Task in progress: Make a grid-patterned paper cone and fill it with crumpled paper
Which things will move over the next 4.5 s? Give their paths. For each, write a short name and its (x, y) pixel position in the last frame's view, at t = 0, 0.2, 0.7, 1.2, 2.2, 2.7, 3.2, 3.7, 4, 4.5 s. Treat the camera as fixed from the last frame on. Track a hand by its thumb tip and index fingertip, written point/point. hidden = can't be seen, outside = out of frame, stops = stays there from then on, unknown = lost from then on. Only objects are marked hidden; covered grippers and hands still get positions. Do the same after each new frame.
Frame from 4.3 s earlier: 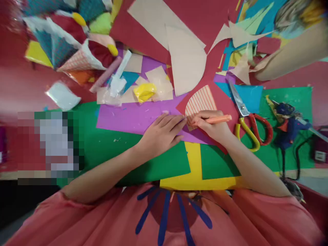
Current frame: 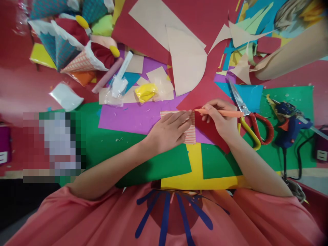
beige quarter-circle paper with orange lines: (184, 126) (185, 126) (184, 126) (185, 126) (183, 123) (182, 121) (182, 120) (181, 118) stops
left hand: (185, 130)/(191, 121) (184, 130)/(190, 122) (184, 130)/(191, 122) (184, 130)/(190, 122) (184, 128)/(190, 115) (183, 127)/(188, 113) (184, 126)/(190, 114) (183, 126)/(189, 112) (183, 126)/(188, 112) (181, 124)/(186, 112)
right hand: (204, 105)/(203, 110) (204, 106)/(203, 112) (201, 107)/(202, 115) (202, 107)/(202, 114) (200, 108)/(200, 114) (206, 105)/(203, 112) (200, 109)/(200, 117) (203, 109)/(201, 116) (200, 111)/(201, 118) (204, 110)/(202, 119)

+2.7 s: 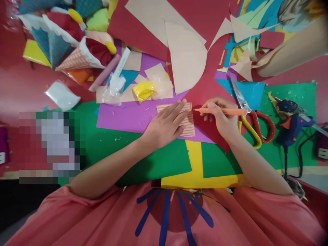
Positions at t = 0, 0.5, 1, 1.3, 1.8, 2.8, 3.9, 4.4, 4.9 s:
left hand: (183, 125)/(188, 112) (183, 125)/(189, 113) (183, 125)/(188, 111) (183, 125)/(188, 111) (181, 123)/(186, 110) (182, 123)/(186, 110) (183, 125)/(188, 112) (189, 135)/(195, 125) (187, 133)/(195, 124)
right hand: (206, 103)/(203, 111) (200, 108)/(200, 115) (203, 107)/(201, 115) (200, 109)/(201, 117) (204, 109)/(202, 117) (200, 113)/(202, 122) (210, 102)/(203, 110) (201, 105)/(201, 111) (198, 102)/(197, 109)

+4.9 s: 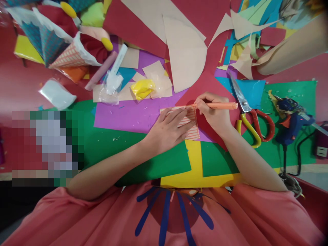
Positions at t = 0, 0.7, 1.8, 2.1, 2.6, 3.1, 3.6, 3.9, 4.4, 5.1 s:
beige quarter-circle paper with orange lines: (186, 123) (185, 123) (183, 118) (182, 115) (181, 114) (181, 114) (179, 112) stops
left hand: (187, 132)/(194, 123) (186, 132)/(192, 119) (185, 128)/(188, 114) (183, 126)/(187, 109) (182, 125)/(186, 115) (182, 126)/(186, 113) stops
right hand: (198, 101)/(197, 108) (197, 102)/(197, 109) (194, 104)/(197, 112) (198, 101)/(199, 110) (190, 102)/(192, 109) (194, 105)/(198, 112) (191, 102)/(195, 110) (192, 105)/(196, 113) (194, 106)/(199, 113) (196, 108)/(202, 114)

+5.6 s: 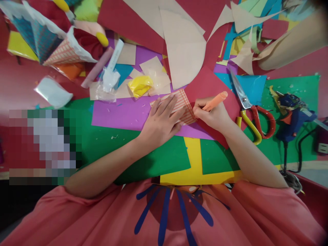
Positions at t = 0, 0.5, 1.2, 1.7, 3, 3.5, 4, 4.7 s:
orange marker pen: (213, 103) (221, 100) (220, 101) (217, 102) (213, 103) (222, 98) (215, 103) (218, 101)
beige quarter-circle paper with orange lines: (178, 109) (178, 109) (190, 125) (190, 125) (188, 120) (187, 117) (185, 115) (182, 111)
left hand: (181, 122)/(185, 108) (180, 122)/(184, 109) (189, 138)/(195, 125) (189, 137)/(195, 126) (185, 130)/(193, 121) (184, 129)/(192, 119) (182, 128)/(191, 118) (180, 125)/(189, 115)
right hand: (196, 109)/(203, 116) (200, 104)/(203, 113) (197, 96)/(202, 108) (195, 97)/(202, 108) (191, 98)/(194, 107) (199, 98)/(204, 107) (190, 98)/(197, 108) (196, 97)/(201, 108)

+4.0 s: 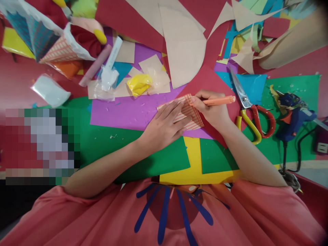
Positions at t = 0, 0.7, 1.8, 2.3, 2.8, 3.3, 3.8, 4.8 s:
orange marker pen: (215, 102) (218, 100) (220, 99) (221, 100) (222, 99) (223, 99) (218, 102) (216, 101)
beige quarter-circle paper with orange lines: (185, 114) (182, 110) (180, 107) (177, 107) (177, 107) (179, 104) stops
left hand: (182, 127)/(191, 117) (180, 125)/(189, 114) (178, 122)/(188, 113) (70, 122)/(42, 93) (95, 125)/(87, 91) (186, 124)/(188, 107) (179, 122)/(184, 115) (179, 120)/(183, 113)
right hand: (190, 98)/(197, 107) (196, 96)/(201, 107) (197, 96)/(202, 107) (197, 94)/(200, 106) (198, 92)/(201, 105) (198, 90)/(201, 106) (193, 98)/(205, 109) (193, 103)/(206, 112)

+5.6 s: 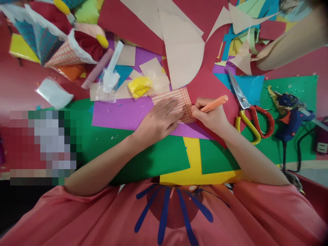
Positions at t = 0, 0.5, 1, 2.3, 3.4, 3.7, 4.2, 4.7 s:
orange marker pen: (212, 105) (210, 107) (223, 100) (213, 103) (219, 102) (214, 104) (213, 104) (218, 101)
beige quarter-circle paper with orange lines: (177, 106) (177, 106) (181, 110) (191, 124) (190, 119) (189, 118) (189, 118) (187, 115)
left hand: (178, 121)/(183, 114) (178, 121)/(184, 114) (179, 124)/(186, 117) (187, 130)/(191, 126) (184, 129)/(190, 121) (182, 128)/(191, 120) (183, 128)/(190, 120) (182, 126)/(189, 117)
right hand: (191, 107)/(202, 114) (192, 111)/(200, 118) (203, 89)/(201, 105) (191, 100)/(203, 109) (195, 96)/(199, 104) (190, 98)/(201, 108) (190, 99)/(200, 108) (195, 96)/(205, 106)

